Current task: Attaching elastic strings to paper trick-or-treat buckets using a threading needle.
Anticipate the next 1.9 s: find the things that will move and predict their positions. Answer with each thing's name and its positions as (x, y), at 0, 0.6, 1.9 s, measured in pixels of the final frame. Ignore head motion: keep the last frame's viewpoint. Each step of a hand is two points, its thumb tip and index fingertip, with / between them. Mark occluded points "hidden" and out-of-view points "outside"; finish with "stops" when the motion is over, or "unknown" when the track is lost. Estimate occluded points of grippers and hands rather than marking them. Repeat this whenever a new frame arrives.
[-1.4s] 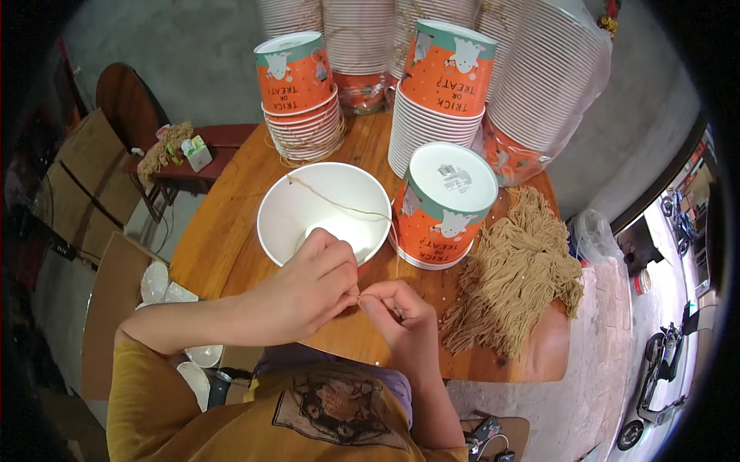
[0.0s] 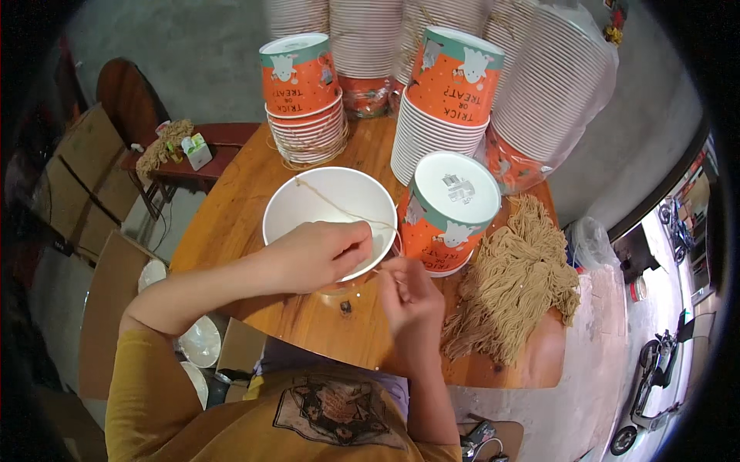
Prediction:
paper bucket with white interior: (331, 219) (331, 219) (321, 233)
tan elastic string: (376, 223) (351, 211) (349, 216)
left hand: (359, 260)/(352, 259) (346, 258)/(356, 231) (360, 253)/(365, 253)
right hand: (385, 276)/(393, 270) (356, 254)/(355, 257) (373, 252)/(372, 244)

